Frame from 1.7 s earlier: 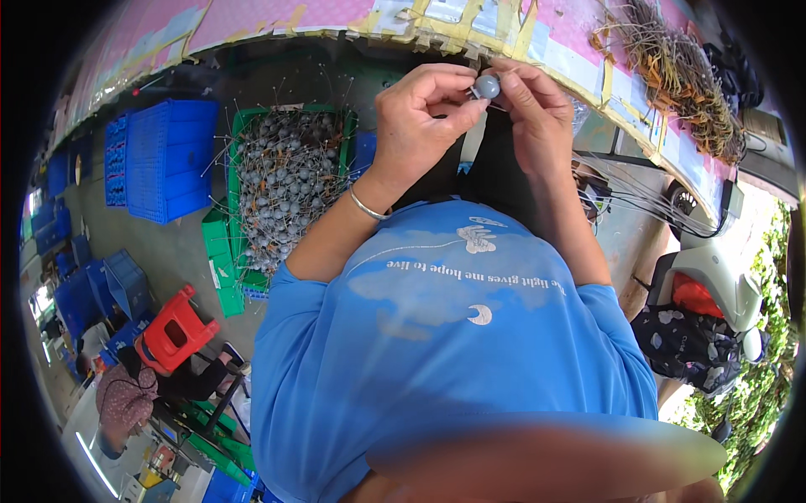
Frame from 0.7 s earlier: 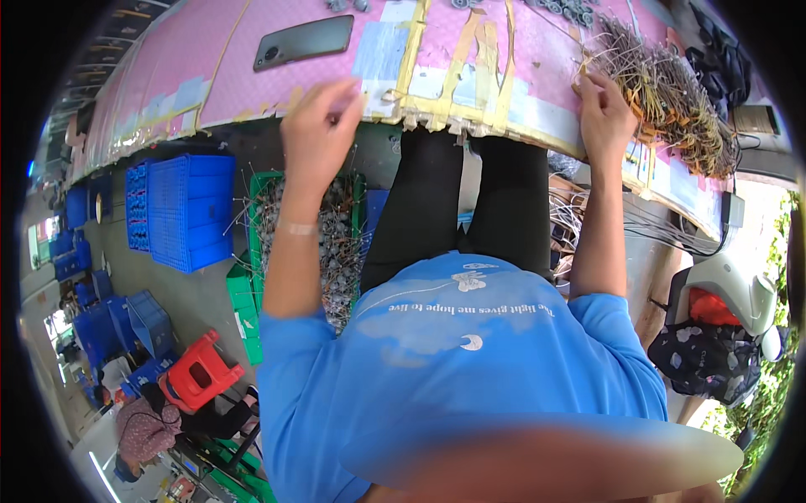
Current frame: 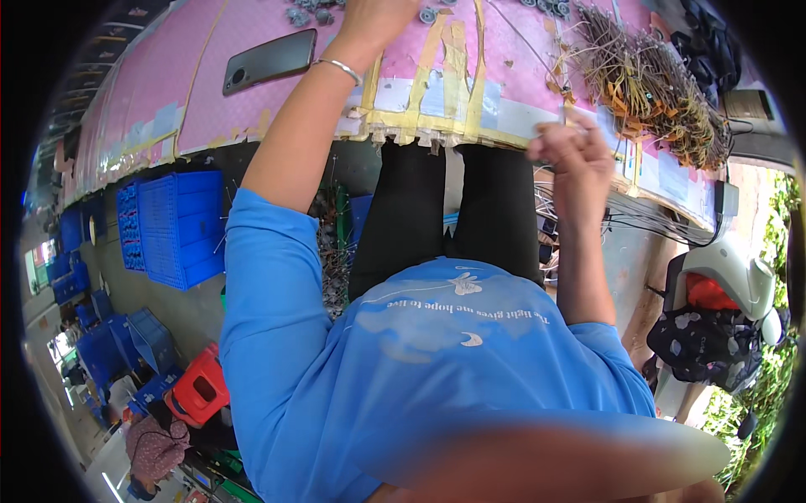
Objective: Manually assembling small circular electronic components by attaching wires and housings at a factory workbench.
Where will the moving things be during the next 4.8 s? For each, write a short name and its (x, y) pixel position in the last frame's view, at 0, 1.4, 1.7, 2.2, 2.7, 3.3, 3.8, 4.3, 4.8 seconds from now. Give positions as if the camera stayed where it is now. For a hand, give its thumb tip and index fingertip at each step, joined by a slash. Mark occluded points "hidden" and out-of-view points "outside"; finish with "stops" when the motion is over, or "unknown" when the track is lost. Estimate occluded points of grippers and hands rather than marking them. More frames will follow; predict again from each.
gray round housing base: hidden (455, 203) (461, 205) (464, 187) (435, 183) (436, 194) (406, 173) (424, 185) (443, 182)
thin two-lead wire with orange sleeve: (563, 107) (486, 229) (494, 238) (486, 231) (479, 224) (478, 234) (460, 212) (465, 228) hidden
gray domed housing cap: hidden hidden hidden hidden hidden hidden (419, 137) (432, 181) (447, 180)
left hand: outside (443, 195)/(459, 181) (452, 197)/(464, 187) (460, 212)/(462, 174) (437, 205)/(436, 164) (440, 214)/(439, 178) (417, 193)/(403, 153) (428, 196)/(424, 165) (438, 195)/(442, 155)
right hand: (559, 132)/(567, 113) (468, 164)/(447, 159) (484, 169)/(465, 169) (466, 154)/(455, 157) (464, 15)/(465, 7) (451, 9)/(445, 6) (431, 148)/(426, 120) (442, 192)/(436, 174) (461, 175)/(437, 158)

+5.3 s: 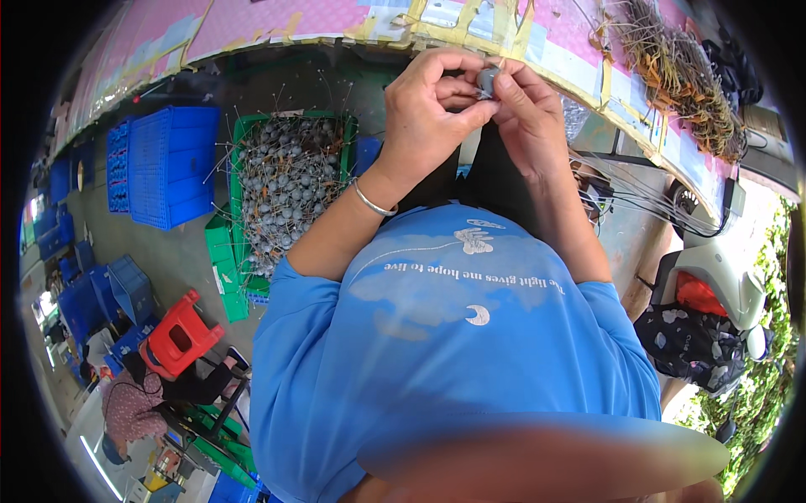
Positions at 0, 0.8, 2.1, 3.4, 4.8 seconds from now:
gray round housing base: (485, 84) (468, 122) hidden hidden hidden
gray domed housing cap: (490, 82) (472, 122) hidden hidden hidden
gray round housing base: hidden hidden hidden (477, 68) (501, 118)
thin two-lead wire with orange sleeve: hidden hidden (608, 62) (522, 97) (516, 142)
left hand: (491, 102)/(482, 59) (460, 135)/(461, 114) outside (468, 68)/(477, 48) (491, 109)/(505, 98)
right hand: (507, 78)/(491, 64) (497, 120)/(486, 110) (624, 57)/(618, 52) (526, 108)/(496, 98) (515, 86)/(507, 83)

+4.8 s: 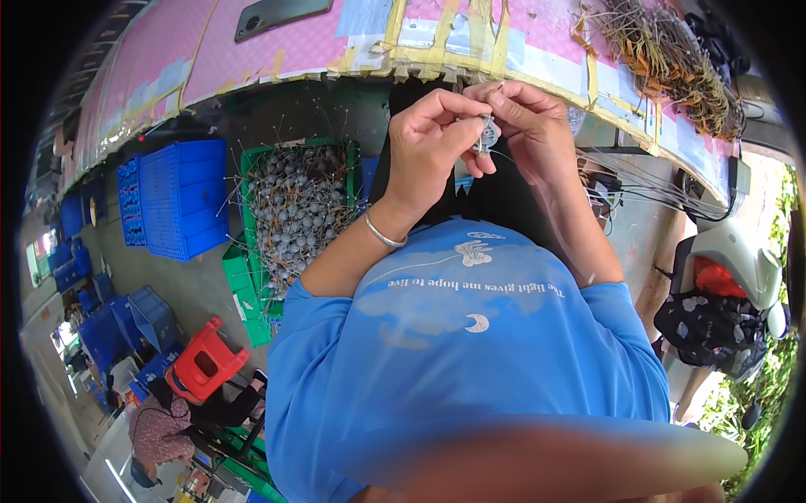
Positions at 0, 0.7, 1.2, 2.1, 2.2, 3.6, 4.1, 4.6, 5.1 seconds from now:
gray round housing base: (487, 133) (458, 145) (442, 124) (441, 114) (440, 115) (443, 151) (415, 146) hidden hidden
thin two-lead wire with orange sleeve: (505, 156) (502, 161) (495, 133) hidden hidden (475, 192) (432, 197) hidden hidden
gray domed housing cap: hidden hidden outside (448, 111) (448, 111) (446, 150) (420, 144) hidden hidden
left hand: (476, 126)/(489, 113) (461, 165)/(463, 130) (447, 143)/(443, 103) (446, 126)/(443, 95) (446, 126)/(444, 95) (436, 164)/(431, 140) (406, 163)/(398, 141) (276, 226)/(253, 203) outside
right hand: (497, 99)/(489, 97) outside outside (458, 120)/(454, 106) (459, 119)/(454, 105) (465, 154)/(452, 134) (447, 131)/(430, 123) (551, 43)/(555, 32) (601, 47)/(605, 39)

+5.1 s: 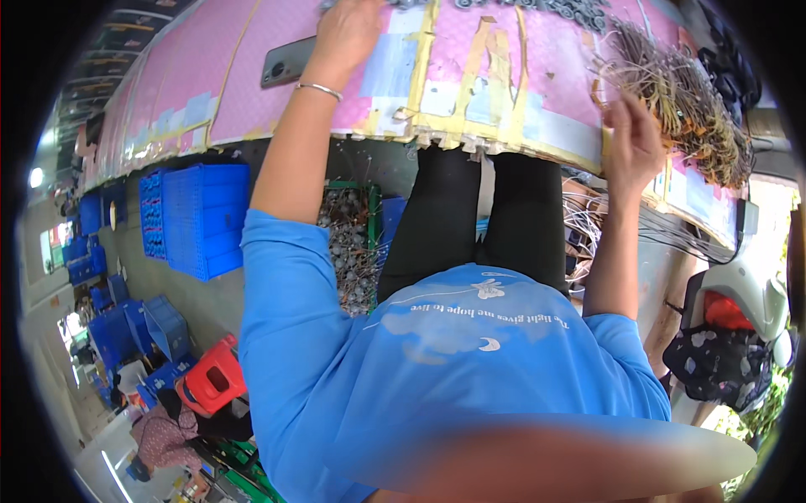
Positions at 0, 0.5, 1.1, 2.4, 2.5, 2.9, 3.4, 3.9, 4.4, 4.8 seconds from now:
gray round housing base: hidden (464, 113) (478, 172) (507, 195) (505, 192) (465, 188) (478, 208) (485, 191) (455, 173) (441, 204)
thin two-lead wire with orange sleeve: hidden (570, 139) (506, 171) (532, 262) (530, 255) (522, 228) (518, 249) (528, 229) (506, 218) (489, 244)
gray domed housing cap: hidden hidden hidden hidden hidden hidden (544, 13) (550, 76) (486, 260) (487, 245)
left hand: (372, 13)/(373, 2) (469, 115)/(472, 101) (477, 182)/(481, 150) (505, 216)/(510, 182) (505, 214)/(506, 175) (469, 209)/(468, 167) (479, 227)/(482, 190) (488, 211)/(485, 173) (463, 193)/(455, 154) (448, 224)/(443, 184)
right hand: (618, 107)/(622, 97) (558, 156)/(556, 149) (498, 199)/(500, 194) (514, 165)/(503, 161) (507, 163)/(496, 159) (590, 20)/(590, 21) (565, 23)/(569, 23) (555, 72)/(551, 60) (534, 164)/(526, 153) (484, 239)/(487, 229)

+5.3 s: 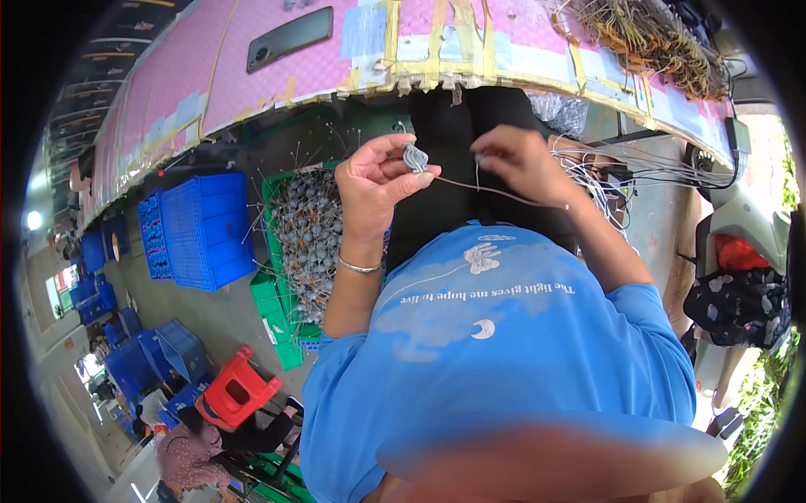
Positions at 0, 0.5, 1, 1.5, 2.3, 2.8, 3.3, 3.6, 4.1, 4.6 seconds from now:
gray round housing base: (414, 158) (457, 153) (474, 117) (471, 134) (487, 129) (481, 124) (463, 148) (447, 147) (314, 234) hidden
thin two-lead wire with orange sleeve: (489, 190) (516, 190) (517, 146) (496, 157) hidden hidden (500, 169) (483, 200) hidden hidden
gray domed housing cap: (480, 157) (532, 48) (502, 72) (477, 132) (488, 131) (488, 130) (464, 154) (444, 150) (316, 233) hidden
left hand: (428, 175)/(413, 138) (465, 170)/(456, 134) (482, 134)/(469, 99) (475, 151)/(467, 115) (494, 150)/(484, 101) (485, 141)/(469, 114) (463, 163)/(450, 141) (443, 159)/(437, 141) (314, 242)/(303, 228) (341, 94)/(329, 76)
right hand: (489, 162)/(482, 150) (539, 53)/(537, 40) (519, 87)/(512, 68) (494, 141)/(483, 126) (505, 121)/(476, 109) (499, 125)/(489, 106) (486, 155)/(473, 137) (468, 142)/(455, 133) (479, 89)/(471, 79) (554, 29)/(560, 30)

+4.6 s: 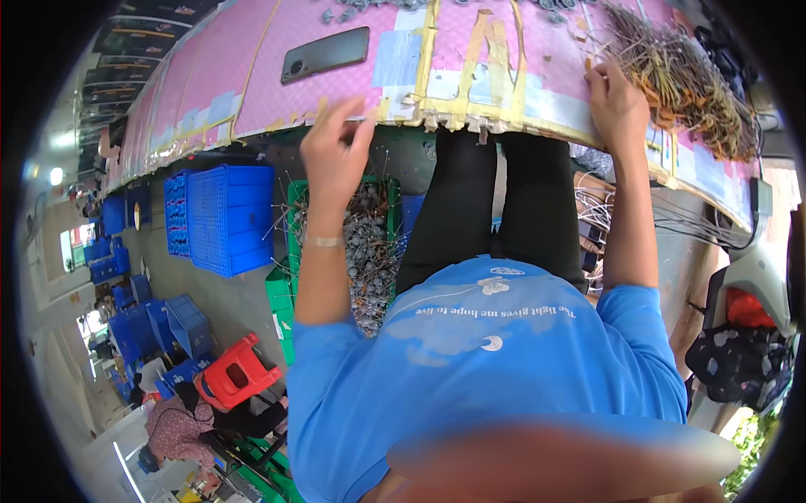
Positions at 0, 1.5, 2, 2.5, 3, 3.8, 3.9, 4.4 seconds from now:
gray round housing base: hidden (485, 96) (500, 144) (504, 155) (507, 164) (524, 169) (516, 166) (496, 176)
thin two-lead wire with orange sleeve: hidden (604, 139) (535, 172) (524, 180) (519, 201) (575, 221) (568, 218) (534, 202)
left hand: (371, 120)/(361, 100) (468, 94)/(480, 83) (500, 156)/(504, 122) (502, 162)/(506, 133) (494, 155)/(510, 142) (520, 186)/(525, 146) (512, 184)/(515, 143) (495, 194)/(498, 156)
right hand: (590, 73)/(596, 74) (595, 154)/(596, 142) (547, 177)/(549, 172) (528, 184)/(528, 176) (524, 178)/(521, 167) (529, 140)/(514, 141) (519, 138)/(505, 137) (559, 15)/(563, 15)

